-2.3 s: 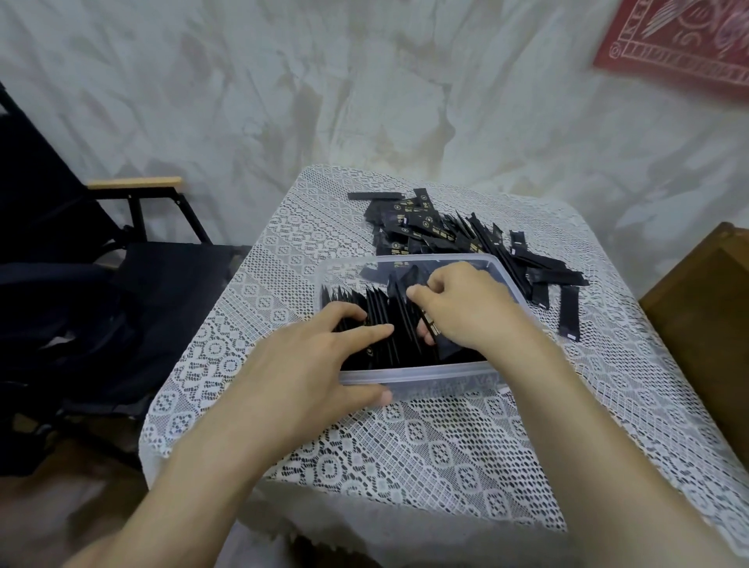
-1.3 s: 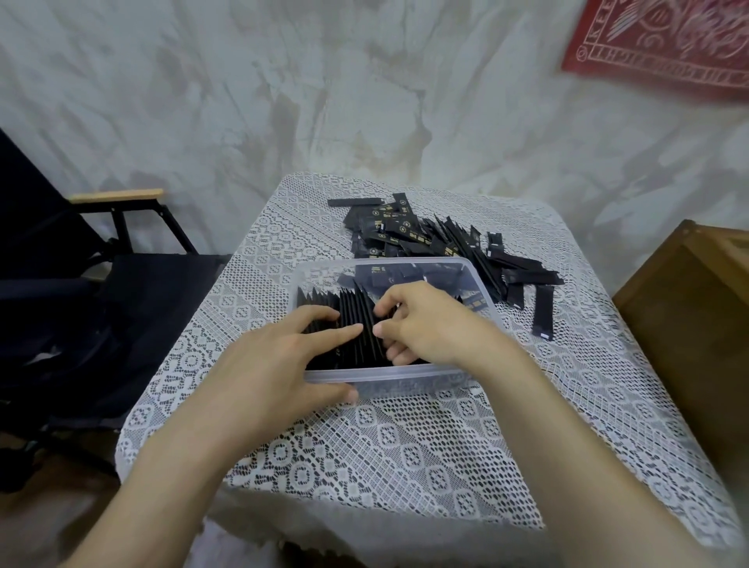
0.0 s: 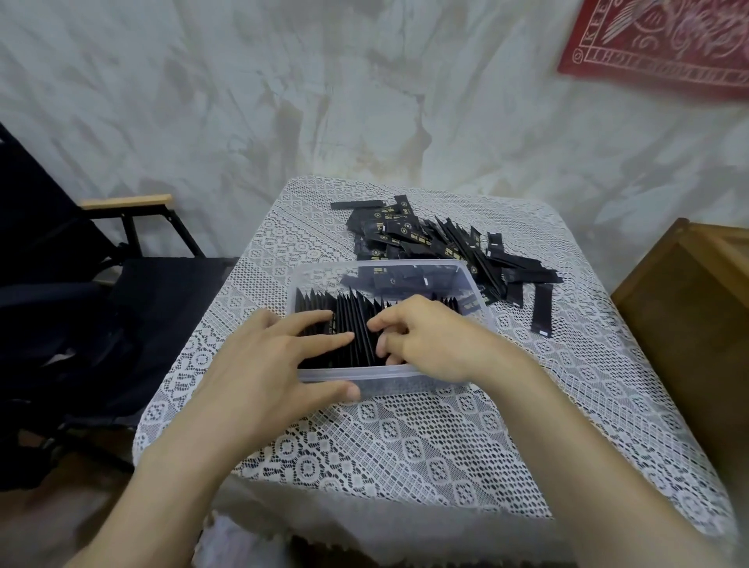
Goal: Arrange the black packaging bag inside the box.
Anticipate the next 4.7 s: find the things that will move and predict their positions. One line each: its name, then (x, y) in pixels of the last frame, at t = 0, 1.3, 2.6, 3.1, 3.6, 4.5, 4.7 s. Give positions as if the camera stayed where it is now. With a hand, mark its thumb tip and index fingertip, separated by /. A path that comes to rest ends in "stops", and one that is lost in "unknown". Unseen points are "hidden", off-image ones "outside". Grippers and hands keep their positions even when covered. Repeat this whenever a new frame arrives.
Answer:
left hand: (366, 389)/(357, 327) (403, 367)/(384, 331) (387, 378)/(352, 309) (383, 375)/(351, 316) (392, 378)/(369, 336) (388, 380)/(365, 345) (387, 382)/(364, 346)
right hand: (383, 333)/(367, 319) (388, 319)/(374, 310) (378, 323)/(369, 316) (378, 330)/(370, 320) (383, 321)/(366, 320) (502, 282)/(506, 281) (474, 272)/(494, 259)

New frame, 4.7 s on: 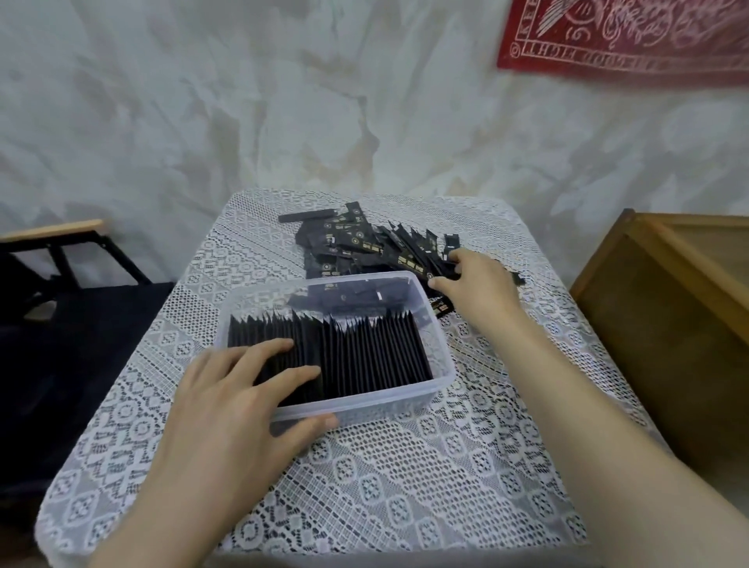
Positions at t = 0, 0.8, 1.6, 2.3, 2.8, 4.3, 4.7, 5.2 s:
bunch of black sachets: (428, 255) (420, 254) (349, 334) (347, 354) (358, 350) (340, 351) stops
bunch of black sachets: hidden hidden (472, 292) (472, 292) (472, 292) hidden (484, 284) (500, 281)
left hand: (334, 418)/(312, 376) (336, 413)/(313, 379) (342, 436)/(317, 394) (345, 428)/(324, 371) (347, 427)/(327, 380) (350, 428)/(339, 391) stops
right hand: (430, 279)/(450, 263) (406, 271)/(415, 254) (321, 329)/(351, 346) (329, 329)/(341, 357) (346, 313)/(373, 345) (383, 305)/(377, 315) (508, 300)/(471, 260) (482, 270)/(495, 277)

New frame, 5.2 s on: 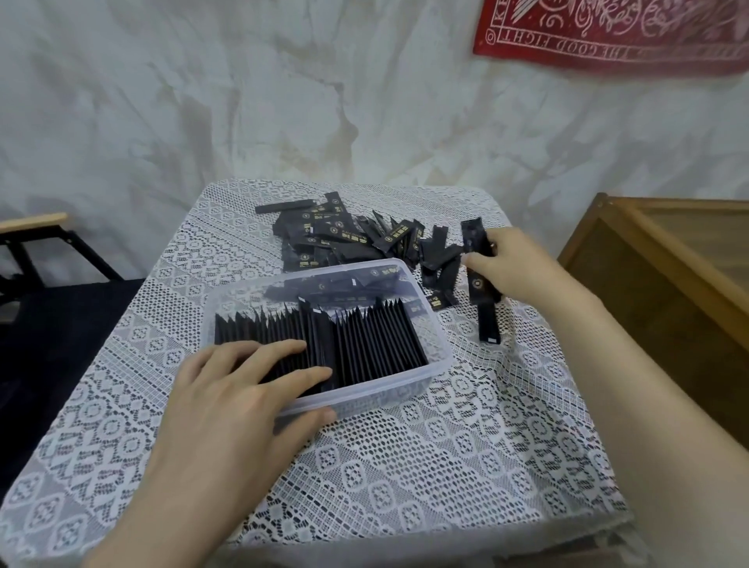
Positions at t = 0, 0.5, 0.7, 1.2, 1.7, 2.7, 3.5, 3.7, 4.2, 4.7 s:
bunch of black sachets: (479, 267) (487, 312) (481, 313) (473, 312) (463, 315) (449, 308) (456, 304) (462, 302) (450, 321) (459, 299)
right hand: (461, 256)/(474, 263) (473, 306)/(506, 316) (454, 300)/(506, 312) (454, 299)/(493, 316) (453, 301)/(485, 313) (438, 296)/(455, 302) (440, 280)/(437, 282) (453, 278)/(459, 281) (435, 314)/(457, 321) (446, 294)/(466, 312)

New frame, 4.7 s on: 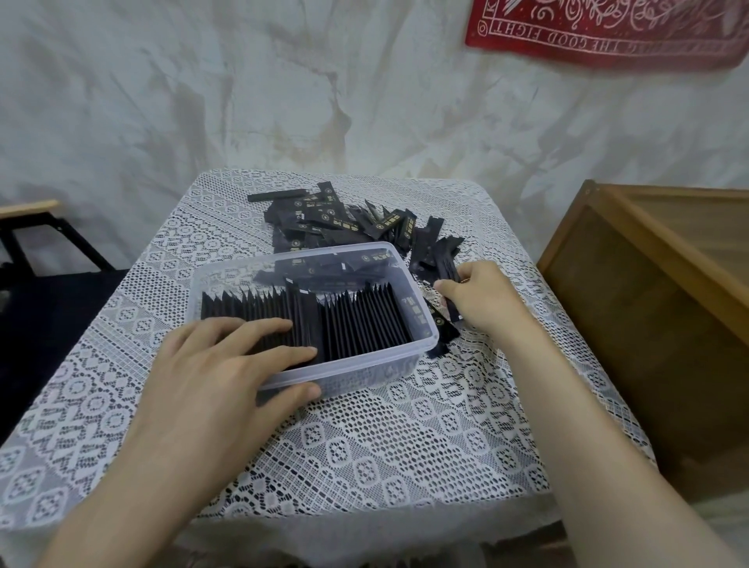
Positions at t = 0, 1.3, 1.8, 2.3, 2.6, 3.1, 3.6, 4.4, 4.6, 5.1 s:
bunch of black sachets: (448, 285) (445, 287) (438, 312) (435, 312) (434, 318) (456, 239) (331, 305) (326, 317) (321, 321) (325, 314)
left hand: (317, 386)/(306, 359) (316, 387)/(307, 359) (315, 386)/(304, 359) (316, 386)/(305, 359) (315, 386)/(304, 360) (317, 385)/(306, 358) (316, 388)/(305, 357) (319, 389)/(310, 344) (323, 386)/(310, 350) (340, 402)/(323, 339)
right hand: (435, 280)/(455, 296) (421, 281)/(442, 293) (408, 296)/(420, 295) (411, 316)/(431, 320) (410, 318)/(423, 321) (437, 239)/(432, 248) (308, 309)/(338, 310) (338, 303)/(339, 318) (329, 315)/(336, 317) (333, 311)/(330, 302)

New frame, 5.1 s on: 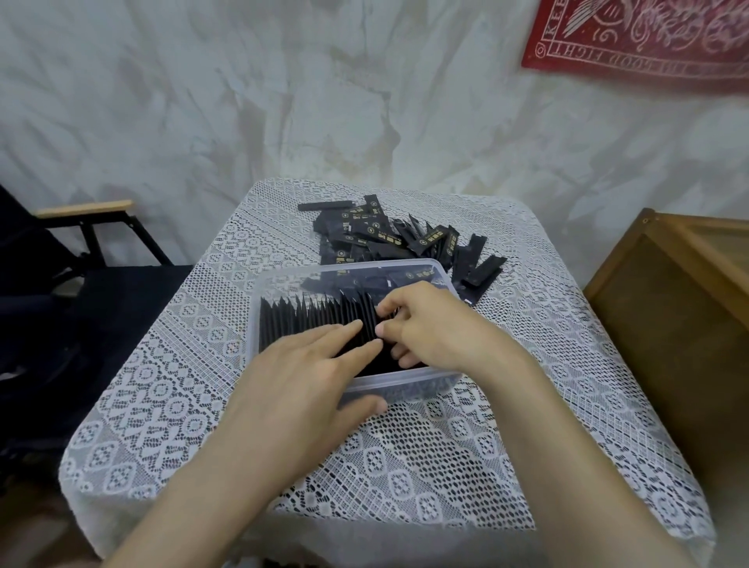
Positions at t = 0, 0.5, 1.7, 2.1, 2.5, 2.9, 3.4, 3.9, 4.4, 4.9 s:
bunch of black sachets: (479, 266) (479, 266) (485, 276) (464, 268) (462, 269) (461, 251) (471, 248) (410, 304) (391, 318) (391, 324)
left hand: (379, 413)/(365, 349) (390, 398)/(381, 356) (393, 400)/(376, 380) (392, 400)/(375, 382) (391, 401)/(376, 382) (390, 402)/(376, 382) (391, 402)/(378, 382) (391, 402)/(376, 376) (390, 394)/(378, 370) (394, 398)/(385, 349)
right hand: (376, 323)/(373, 314) (404, 336)/(366, 327) (478, 278)/(498, 277) (452, 270)/(464, 270) (453, 278)/(471, 274) (447, 257)/(466, 256) (453, 257)/(470, 256) (384, 319)/(404, 318) (376, 335)/(401, 335) (396, 318)/(413, 343)

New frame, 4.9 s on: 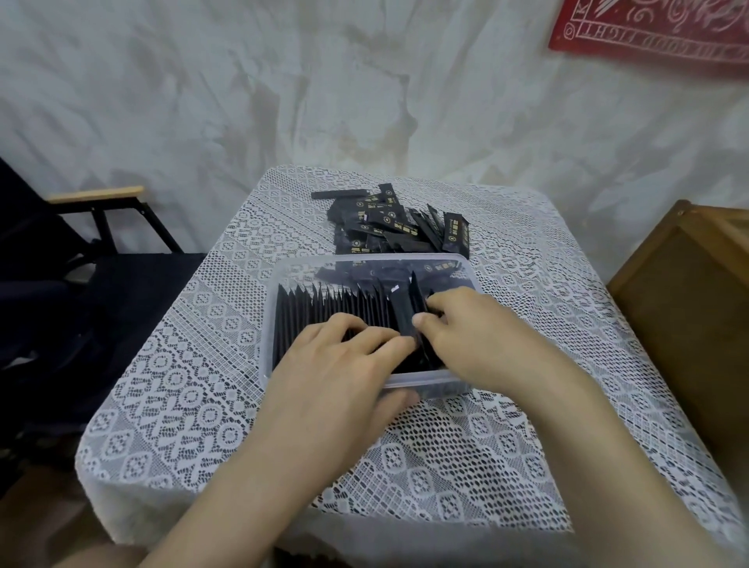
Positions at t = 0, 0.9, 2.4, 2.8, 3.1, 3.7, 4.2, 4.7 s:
bunch of black sachets: (456, 234) (456, 234) (456, 234) (456, 234) (456, 234) (457, 233) (475, 224) (465, 250)
left hand: (415, 393)/(405, 342) (413, 387)/(392, 340) (423, 398)/(410, 352) (420, 386)/(417, 353) (423, 389)/(413, 364) (422, 395)/(412, 372) (421, 397)/(408, 379) (420, 398)/(408, 380)
right hand: (417, 310)/(435, 337) (430, 303)/(437, 318) (443, 326)/(426, 351) (445, 298)/(427, 289) (472, 277)/(457, 273) (455, 217)/(471, 245) (445, 237)/(461, 235) (448, 236)/(470, 245)

